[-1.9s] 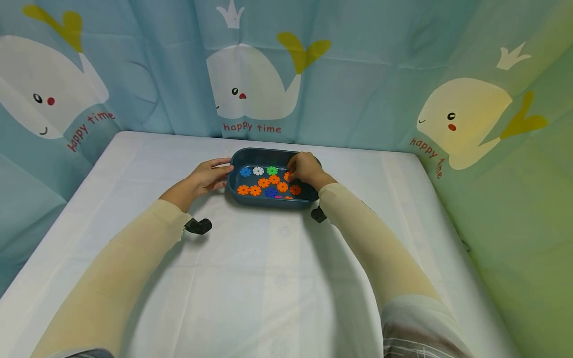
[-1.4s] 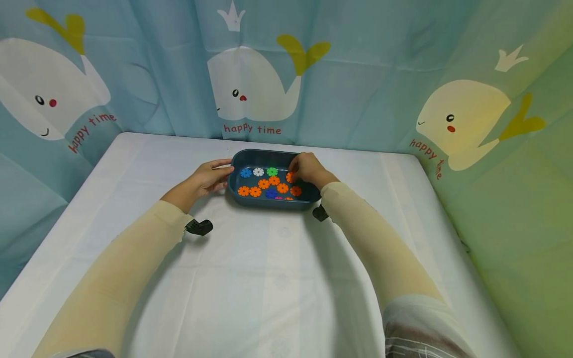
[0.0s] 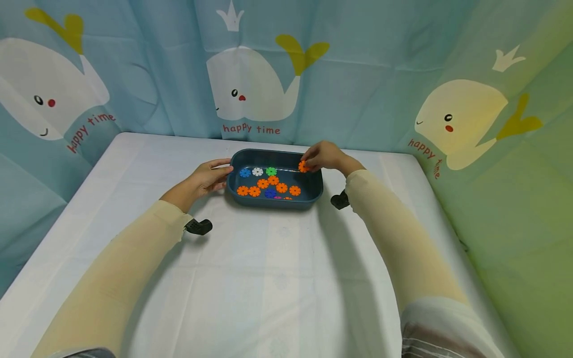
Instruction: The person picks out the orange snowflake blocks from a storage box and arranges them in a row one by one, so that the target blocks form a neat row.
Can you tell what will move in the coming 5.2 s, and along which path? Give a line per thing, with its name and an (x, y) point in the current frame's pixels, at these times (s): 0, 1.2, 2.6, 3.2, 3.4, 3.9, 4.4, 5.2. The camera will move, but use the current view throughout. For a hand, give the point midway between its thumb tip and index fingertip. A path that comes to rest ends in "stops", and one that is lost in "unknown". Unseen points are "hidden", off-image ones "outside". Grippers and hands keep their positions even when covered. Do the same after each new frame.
orange snowflake block: (304, 167) (327, 163) (331, 178) stops
right hand: (315, 163) (339, 160) (344, 175) (345, 179) (346, 179) (343, 175) (332, 169) (312, 180)

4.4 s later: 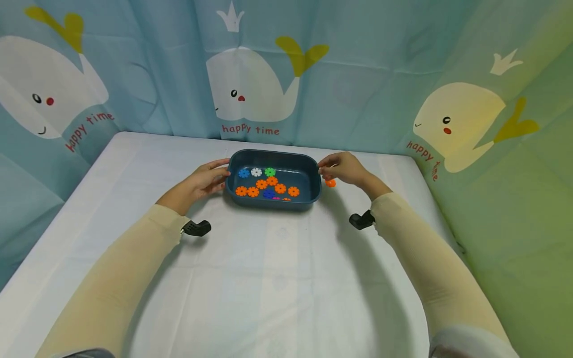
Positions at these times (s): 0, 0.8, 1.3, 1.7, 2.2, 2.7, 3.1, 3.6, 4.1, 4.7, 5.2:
orange snowflake block: (294, 191) (294, 191) (294, 191) (294, 191) (293, 192) (293, 191) (293, 191) (293, 190) (294, 188) (299, 185) (302, 180)
right hand: (330, 170) (311, 181) (307, 183) (305, 185) (304, 188) (303, 190) (303, 190) (304, 190) (306, 186) (311, 181) (315, 178)

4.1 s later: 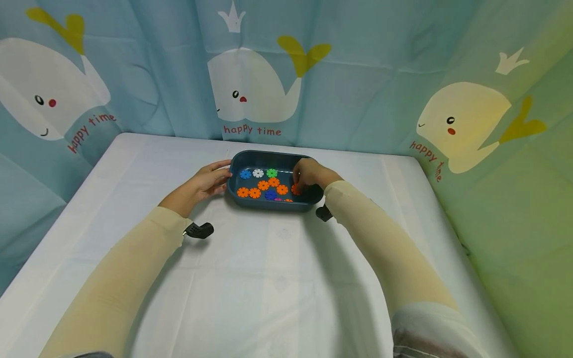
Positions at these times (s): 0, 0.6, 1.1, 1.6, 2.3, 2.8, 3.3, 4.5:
orange snowflake block: (296, 189) (301, 186) (304, 181) (308, 175) (321, 172) (328, 170) (336, 174) (346, 183)
right hand: (308, 187) (313, 182) (317, 179) (321, 174) (334, 170) (341, 169) (349, 171) (361, 180)

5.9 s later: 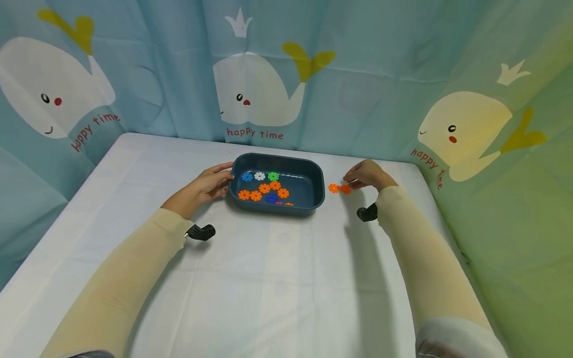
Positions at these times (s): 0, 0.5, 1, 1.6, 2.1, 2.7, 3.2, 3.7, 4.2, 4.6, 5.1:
right hand: (356, 179) (339, 174) (318, 181) (307, 181) (301, 184) (297, 188) (295, 190) stops

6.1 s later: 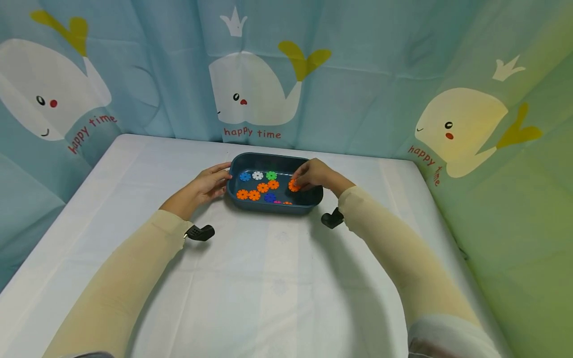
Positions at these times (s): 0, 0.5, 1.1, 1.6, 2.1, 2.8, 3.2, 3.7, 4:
orange snowflake block: (295, 185) (301, 182) (311, 177) (322, 173) (331, 171) (348, 175) (356, 180) (356, 186) (356, 187)
right hand: (305, 182) (312, 179) (323, 175) (334, 171) (343, 169) (360, 173) (367, 177) (369, 183) (369, 185)

